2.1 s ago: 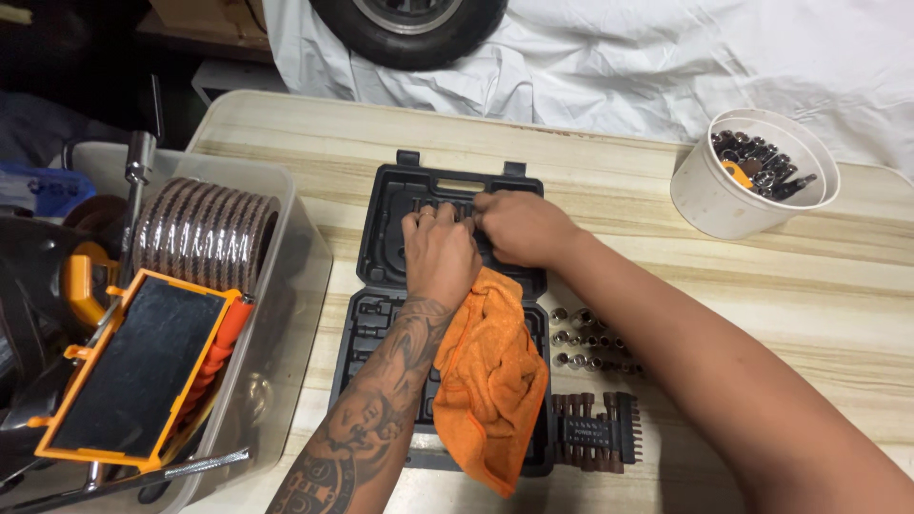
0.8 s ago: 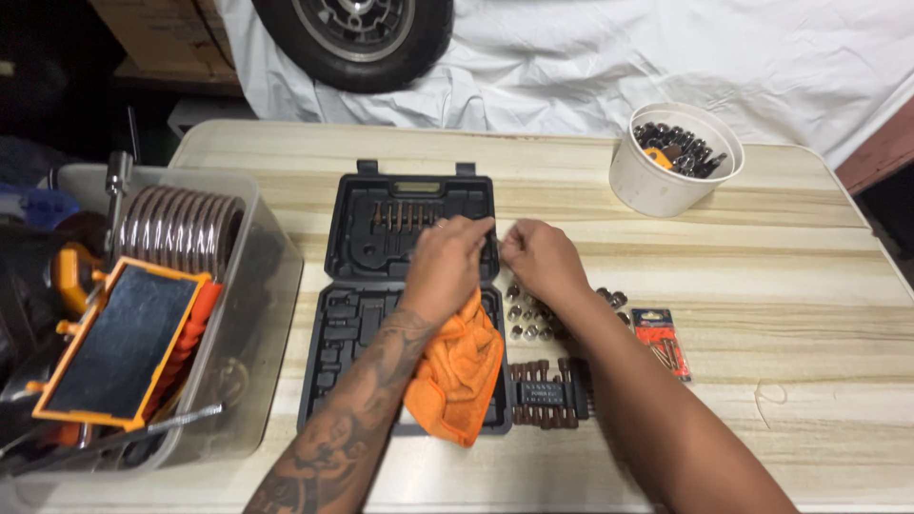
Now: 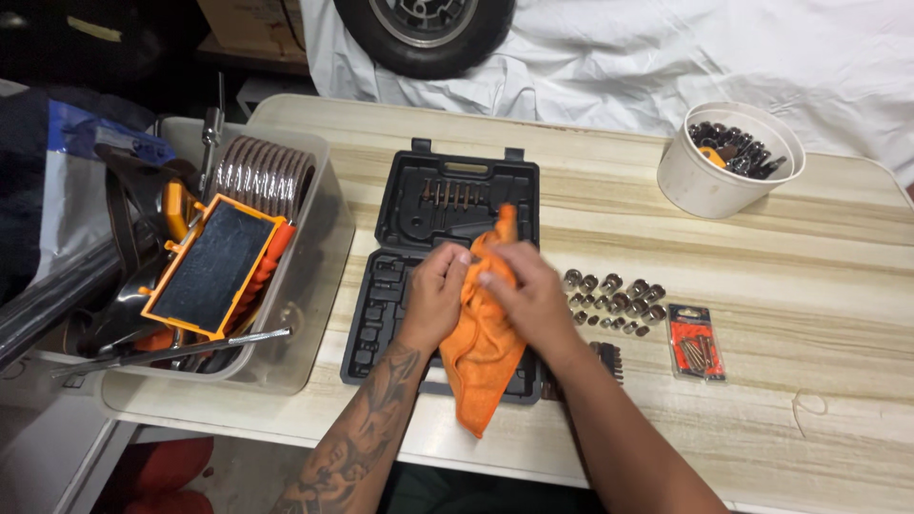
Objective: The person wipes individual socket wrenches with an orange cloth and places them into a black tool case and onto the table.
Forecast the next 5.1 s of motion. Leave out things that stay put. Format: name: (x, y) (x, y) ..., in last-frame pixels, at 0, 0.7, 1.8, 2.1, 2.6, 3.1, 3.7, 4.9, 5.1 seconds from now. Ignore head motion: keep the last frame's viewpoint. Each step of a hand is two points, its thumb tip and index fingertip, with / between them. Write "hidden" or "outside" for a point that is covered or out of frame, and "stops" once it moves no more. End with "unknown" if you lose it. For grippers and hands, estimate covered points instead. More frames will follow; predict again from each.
left hand: (464, 254)/(465, 262) (470, 266)/(474, 267) (479, 273)/(478, 281) (478, 272)/(478, 274) (470, 265)/(475, 277) (475, 272)/(478, 270) (476, 270)/(478, 268) (475, 268)/(477, 276) (469, 263)/(478, 263)
right hand: (483, 275)/(489, 252) (495, 267)/(496, 262) (488, 279)/(494, 268) (488, 279)/(496, 273) (487, 280)/(491, 270) (497, 278)/(492, 257) (501, 269)/(505, 263) (488, 278)/(489, 269) (496, 268)/(502, 254)

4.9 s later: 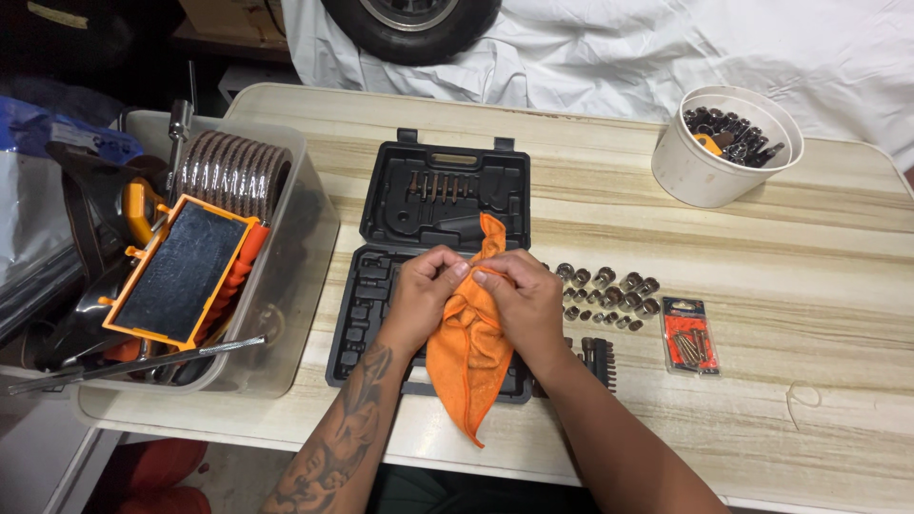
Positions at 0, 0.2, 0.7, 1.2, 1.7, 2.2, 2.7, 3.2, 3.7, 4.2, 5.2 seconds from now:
small metal bit: hidden (473, 258) (467, 257) (474, 231) (485, 176) (477, 188) (481, 186) (478, 187) hidden hidden hidden
left hand: (466, 265)/(469, 273) (459, 260)/(469, 260) (456, 253)/(462, 255) (464, 232)/(463, 225) (479, 177)/(481, 176) (480, 217)/(477, 197) (482, 216)/(477, 194) (484, 216)/(479, 194) (485, 214)/(479, 196) (483, 215)/(476, 197) (478, 211)/(474, 209)
right hand: (479, 275)/(480, 266) (487, 265)/(494, 250) (479, 279)/(483, 272) (482, 235)/(479, 226) (487, 165)/(490, 163) (477, 176)/(486, 179) (501, 186)/(483, 175) (495, 204)/(479, 180) (488, 195)/(500, 195) (500, 203)/(478, 186) (504, 205)/(484, 185)

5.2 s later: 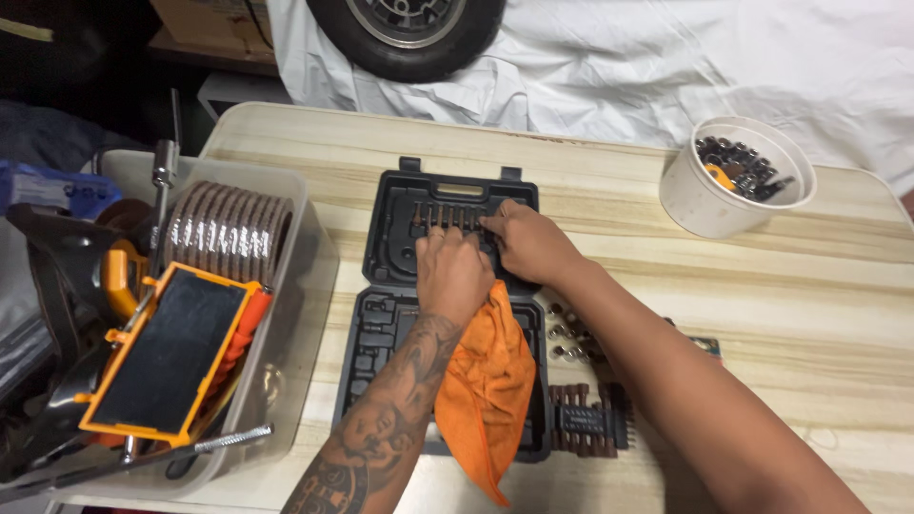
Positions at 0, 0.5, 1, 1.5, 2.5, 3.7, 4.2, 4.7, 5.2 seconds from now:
orange cloth: (486, 388) (474, 401) (479, 428) (565, 407) (630, 466) (628, 466) (624, 465) (623, 461) (631, 455)
chrome socket: (626, 344) (626, 344) (626, 344) (626, 344) (626, 344) (626, 344) (606, 355) (584, 366) (574, 411)
left hand: (479, 253)/(474, 249) (460, 248)/(459, 249) (465, 404)/(466, 380) (552, 418)/(579, 389) (568, 440)/(589, 415) (588, 324)/(589, 323) (611, 341)/(626, 335) (572, 356)/(575, 355) (561, 391)/(587, 385)
right hand: (505, 245)/(484, 222) (482, 345)/(484, 324) (487, 418)/(482, 392) (572, 443)/(617, 383) (654, 442)/(670, 404) (620, 408)/(626, 402) (614, 402)/(618, 396) (668, 397)/(662, 392) (610, 436)/(624, 407)

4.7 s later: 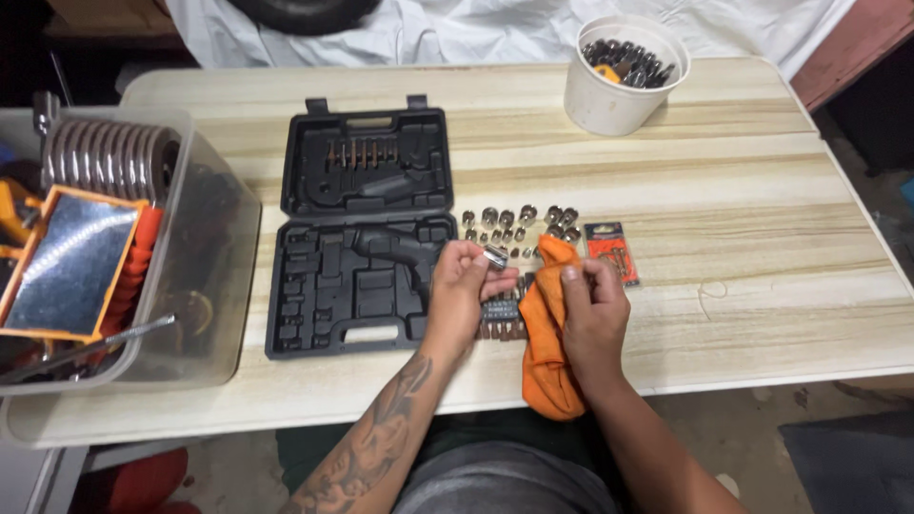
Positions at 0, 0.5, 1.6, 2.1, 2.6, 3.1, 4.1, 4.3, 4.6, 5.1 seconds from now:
orange cloth: (547, 343) (544, 332) (508, 348) (551, 322) (513, 345) (552, 324) (516, 361) (513, 361) (516, 346) (548, 320)
chrome socket: (494, 257) (483, 292) (477, 291) (483, 297) (490, 303) (458, 276) (476, 294) (483, 292) (479, 285) (475, 271)
left hand: (485, 252)/(487, 251) (470, 278)/(496, 271) (466, 278)/(485, 271) (455, 285)/(478, 280) (479, 294)/(491, 285) (459, 283)/(474, 262) (467, 271)/(485, 293) (475, 282)/(490, 283) (469, 285)/(478, 266) (469, 280)/(480, 257)
right hand: (568, 271)/(565, 269) (516, 308)/(524, 279) (503, 307)/(494, 286) (464, 329)/(472, 278) (499, 313)/(500, 282) (478, 337)/(470, 297) (486, 317)/(483, 305) (495, 309)/(488, 300) (514, 287)/(504, 282) (484, 313)/(493, 259)

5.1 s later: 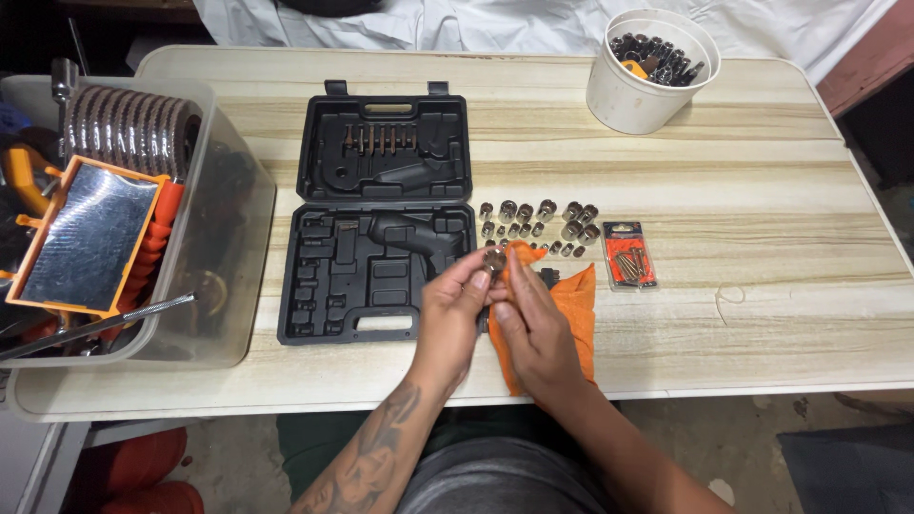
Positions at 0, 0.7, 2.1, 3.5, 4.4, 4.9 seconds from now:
orange cloth: (568, 317) (520, 342) (524, 358) (518, 342) (529, 354) (523, 354)
chrome socket: (494, 263) (488, 280) (491, 289) (481, 267) (485, 282) (485, 288)
left hand: (488, 272)/(499, 249) (483, 282)/(485, 251) (482, 277)/(490, 275) (479, 281)/(484, 242) (492, 294)/(497, 266) (475, 264)/(491, 282)
right hand: (502, 306)/(514, 252) (508, 296)/(503, 272) (507, 299)/(504, 292) (516, 291)/(522, 275) (508, 287)/(498, 281) (506, 294)/(498, 285)

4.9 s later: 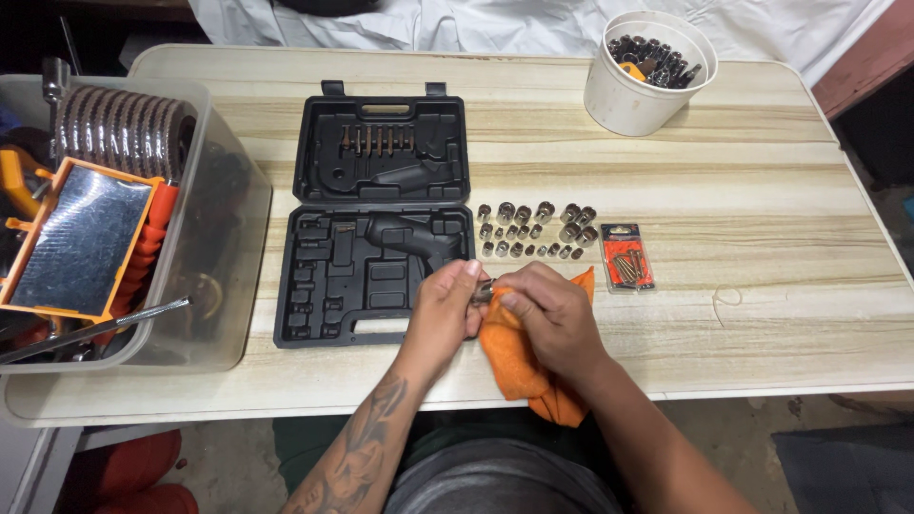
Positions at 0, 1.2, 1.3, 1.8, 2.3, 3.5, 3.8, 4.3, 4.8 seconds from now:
orange cloth: (523, 357) (517, 345) (513, 347) (525, 358) (568, 326) (536, 364) stops
chrome socket: (484, 290) (494, 279) (489, 277) (494, 292) hidden (416, 244) (391, 231) (391, 230) hidden
left hand: (475, 266)/(491, 284) (500, 292)/(495, 260) (495, 288)/(497, 262) (494, 298)/(506, 285) (484, 276)/(494, 256) (419, 261)/(411, 233) (395, 242)/(389, 217) (390, 241)/(388, 218) (430, 240)/(420, 210)
right hand: (505, 297)/(498, 288) (531, 282)/(537, 268) (519, 287)/(520, 279) (505, 300)/(504, 299) (498, 299)/(501, 255) (436, 269)/(420, 248) (403, 237)/(402, 236) (403, 240)/(395, 233) (478, 226)/(479, 222)

